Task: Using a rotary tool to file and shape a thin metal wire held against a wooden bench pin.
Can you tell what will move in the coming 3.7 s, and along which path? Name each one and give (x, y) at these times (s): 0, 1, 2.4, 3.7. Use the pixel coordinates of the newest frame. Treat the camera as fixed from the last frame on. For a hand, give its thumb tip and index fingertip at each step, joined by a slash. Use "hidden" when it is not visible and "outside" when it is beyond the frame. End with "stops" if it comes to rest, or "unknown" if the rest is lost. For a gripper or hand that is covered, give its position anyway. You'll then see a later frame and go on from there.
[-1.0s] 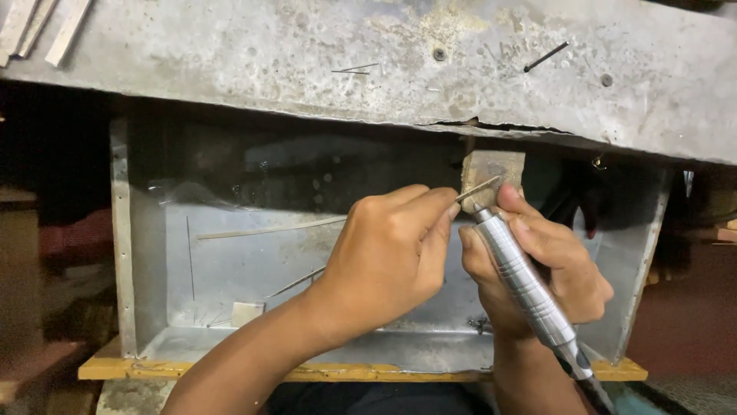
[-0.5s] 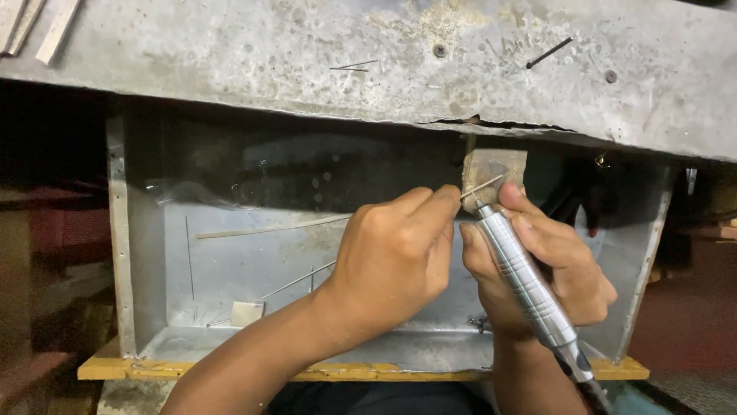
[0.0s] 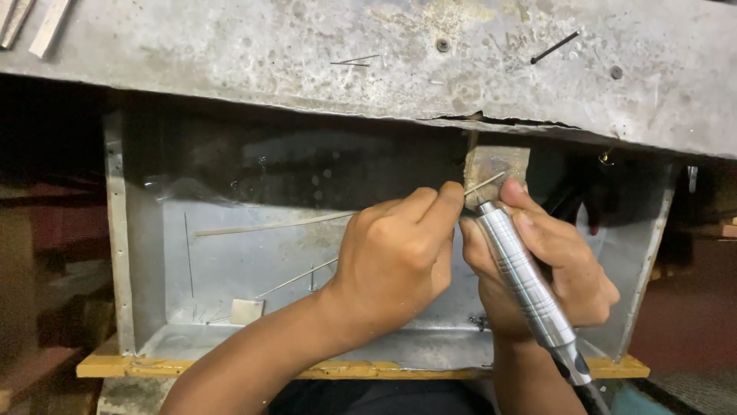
left hand: (434, 225)/(456, 195) (432, 225)/(455, 202) (438, 216)/(444, 221) (434, 227)/(451, 209)

